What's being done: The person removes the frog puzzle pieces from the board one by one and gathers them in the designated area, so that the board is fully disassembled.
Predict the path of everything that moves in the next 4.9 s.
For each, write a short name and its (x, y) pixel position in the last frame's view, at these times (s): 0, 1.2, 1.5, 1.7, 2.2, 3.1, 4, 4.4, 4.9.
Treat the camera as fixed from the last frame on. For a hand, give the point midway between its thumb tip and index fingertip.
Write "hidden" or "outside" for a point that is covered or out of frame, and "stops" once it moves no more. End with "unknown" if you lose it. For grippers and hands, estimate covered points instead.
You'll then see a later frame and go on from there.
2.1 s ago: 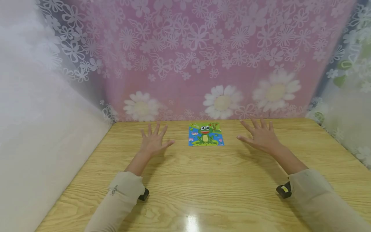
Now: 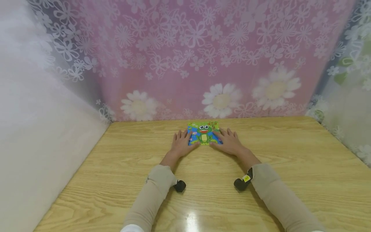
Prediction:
frog puzzle board: (204, 134) (202, 141) (201, 144) (200, 146) (198, 152) (193, 161) (191, 167) stops
green and blue corner puzzle piece: (193, 126) (191, 132) (190, 135) (189, 136) (187, 142) (181, 150) (180, 154) stops
frog eyes puzzle piece: (203, 127) (202, 133) (201, 136) (200, 138) (198, 143) (193, 152) (192, 156) (192, 156) hidden
green tree corner puzzle piece: (213, 125) (212, 132) (212, 134) (211, 136) (209, 141) (205, 150) (204, 154) stops
blue puzzle piece with pink lotus: (194, 133) (192, 140) (191, 143) (190, 145) (187, 151) (181, 160) (178, 165) stops
right hand: (215, 136) (215, 146) (215, 149) (214, 152) (213, 158) (209, 170) (206, 170) (190, 158) (184, 154)

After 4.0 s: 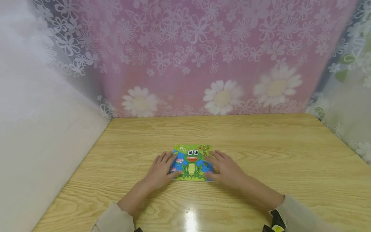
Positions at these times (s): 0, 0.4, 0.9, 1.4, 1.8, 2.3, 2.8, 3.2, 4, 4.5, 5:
green and blue corner puzzle piece: (181, 150) (181, 150) (181, 150) (181, 150) (181, 149) (182, 149) (183, 150) (184, 149) (189, 148) (202, 146) (215, 147)
right hand: (207, 166) (192, 154) (185, 150) (185, 149) (185, 148) (187, 147) (186, 150) (185, 150) (190, 147) (203, 146) (217, 146)

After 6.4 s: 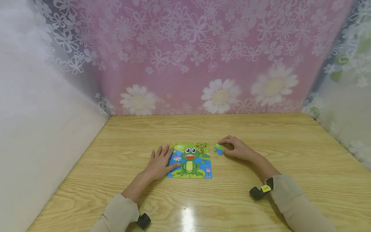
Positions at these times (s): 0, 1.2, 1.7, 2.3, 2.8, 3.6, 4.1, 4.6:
frog eyes puzzle piece: hidden (190, 150) (189, 150) (190, 150) (190, 149) (192, 148) (205, 146) (220, 145)
right hand: (223, 147) (196, 148) (194, 148) (194, 147) (193, 148) (195, 148) (209, 145) (224, 144)

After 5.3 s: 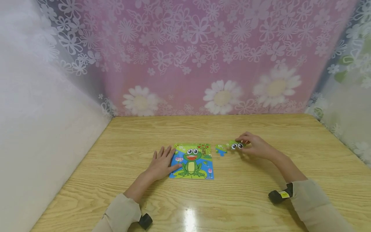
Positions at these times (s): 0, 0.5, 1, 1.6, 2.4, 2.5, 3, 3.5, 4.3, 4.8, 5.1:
right hand: (241, 145) (242, 148) (241, 149) (233, 146) (205, 149) stops

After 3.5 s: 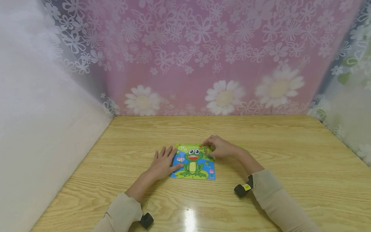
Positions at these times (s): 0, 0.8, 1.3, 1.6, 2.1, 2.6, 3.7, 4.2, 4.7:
green tree corner puzzle piece: (206, 150) (206, 150) (206, 149) (205, 150) (206, 149) (215, 148) (250, 147) (255, 150) (256, 151)
right hand: (208, 150) (208, 150) (209, 150) (208, 149) (209, 149) (218, 146) (255, 145) (261, 148) (261, 150)

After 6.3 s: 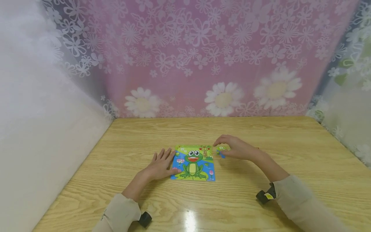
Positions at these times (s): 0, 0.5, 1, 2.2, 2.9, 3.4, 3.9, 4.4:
blue puzzle piece with pink lotus: (181, 161) (181, 161) (181, 161) (181, 160) (181, 160) (181, 159) (194, 156) (212, 157)
right hand: (220, 149) (197, 153) (186, 156) (187, 159) (188, 160) (189, 160) (202, 156) (219, 156)

